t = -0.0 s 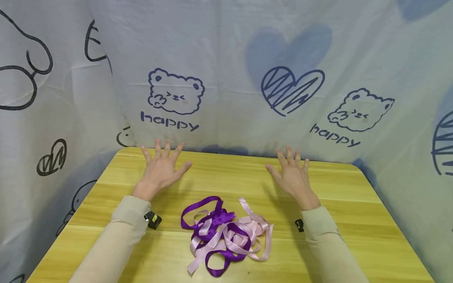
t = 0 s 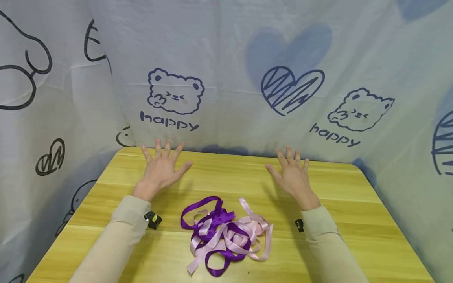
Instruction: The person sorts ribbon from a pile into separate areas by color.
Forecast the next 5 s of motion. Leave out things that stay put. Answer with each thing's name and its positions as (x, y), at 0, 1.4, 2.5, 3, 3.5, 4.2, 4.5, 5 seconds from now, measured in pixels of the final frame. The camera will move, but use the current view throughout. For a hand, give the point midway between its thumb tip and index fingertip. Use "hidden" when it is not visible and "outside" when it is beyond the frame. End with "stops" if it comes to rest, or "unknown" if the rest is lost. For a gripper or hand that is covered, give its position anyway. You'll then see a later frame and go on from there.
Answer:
purple satin ribbon: (211, 199) (211, 199) (209, 200) (210, 198) (212, 192) (216, 178) (216, 175) (217, 170)

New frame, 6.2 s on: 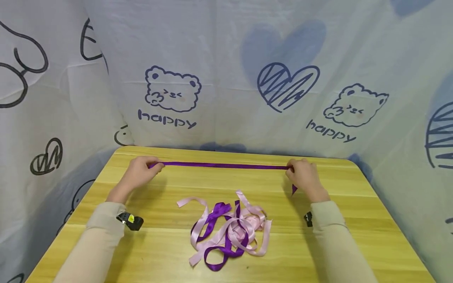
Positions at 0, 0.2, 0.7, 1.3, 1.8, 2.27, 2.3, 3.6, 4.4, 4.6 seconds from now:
left hand: (164, 164) (161, 165) (158, 165) (159, 159) (160, 157) (161, 159) (161, 159) (156, 157) (184, 163) (195, 169)
right hand: (284, 167) (289, 167) (296, 164) (300, 163) (303, 162) (302, 166) (303, 166) (304, 165) (271, 161) (259, 165)

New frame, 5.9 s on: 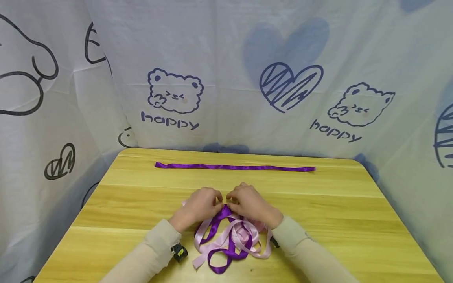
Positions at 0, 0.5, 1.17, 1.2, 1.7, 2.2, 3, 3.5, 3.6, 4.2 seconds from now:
short purple satin ribbon: (218, 218) (221, 215) (225, 200) (225, 199) (224, 192) (223, 187) (223, 179) (228, 175) stops
left hand: (221, 200) (221, 204) (220, 201) (219, 200) (216, 193) (211, 190) (197, 183) (191, 178) (191, 178) (186, 174)
right hand: (225, 199) (225, 203) (229, 196) (229, 196) (228, 188) (233, 184) (253, 177) (263, 174) (265, 174) (274, 173)

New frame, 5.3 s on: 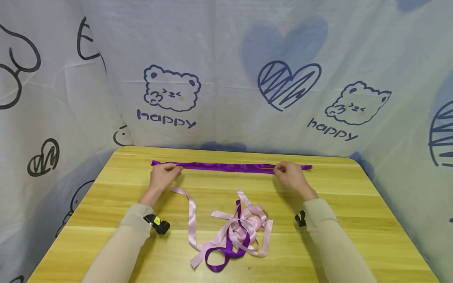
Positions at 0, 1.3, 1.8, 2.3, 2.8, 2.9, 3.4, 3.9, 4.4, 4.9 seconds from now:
left hand: (182, 166) (183, 168) (183, 168) (180, 165) (206, 176) (212, 180) (227, 197) (231, 203) (235, 203) (234, 201)
right hand: (271, 169) (272, 169) (272, 169) (277, 166) (254, 175) (249, 178) (238, 193) (238, 203) (238, 194) (239, 189)

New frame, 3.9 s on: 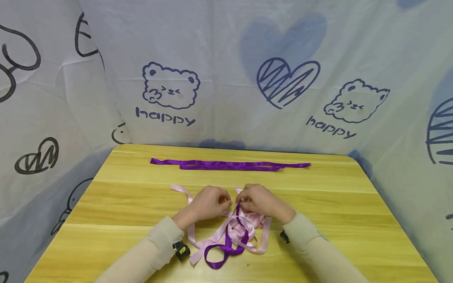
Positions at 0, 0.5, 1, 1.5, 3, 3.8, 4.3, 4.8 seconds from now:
purple satin ribbon: (227, 249) (228, 246) (228, 241) (227, 234) (200, 194) (203, 177) (208, 170) (214, 169)
left hand: (229, 200) (233, 200) (232, 198) (222, 202) (204, 188) (198, 175) (197, 170) (191, 169)
right hand: (236, 200) (236, 191) (237, 185) (239, 184) (261, 174) (264, 171) (265, 170) (268, 172)

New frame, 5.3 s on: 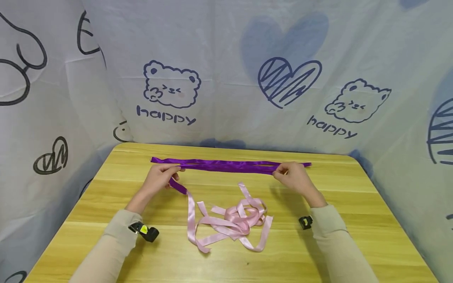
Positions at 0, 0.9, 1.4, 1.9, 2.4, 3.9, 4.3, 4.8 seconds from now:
purple satin ribbon: (219, 169) (223, 169) (227, 171) (232, 172) stops
left hand: (182, 167) (170, 163) (169, 164) (171, 165) (176, 167) (173, 163) (191, 166) (217, 181)
right hand: (271, 174) (279, 175) (283, 177) (285, 175) (288, 174) (292, 167) (278, 176) (256, 196)

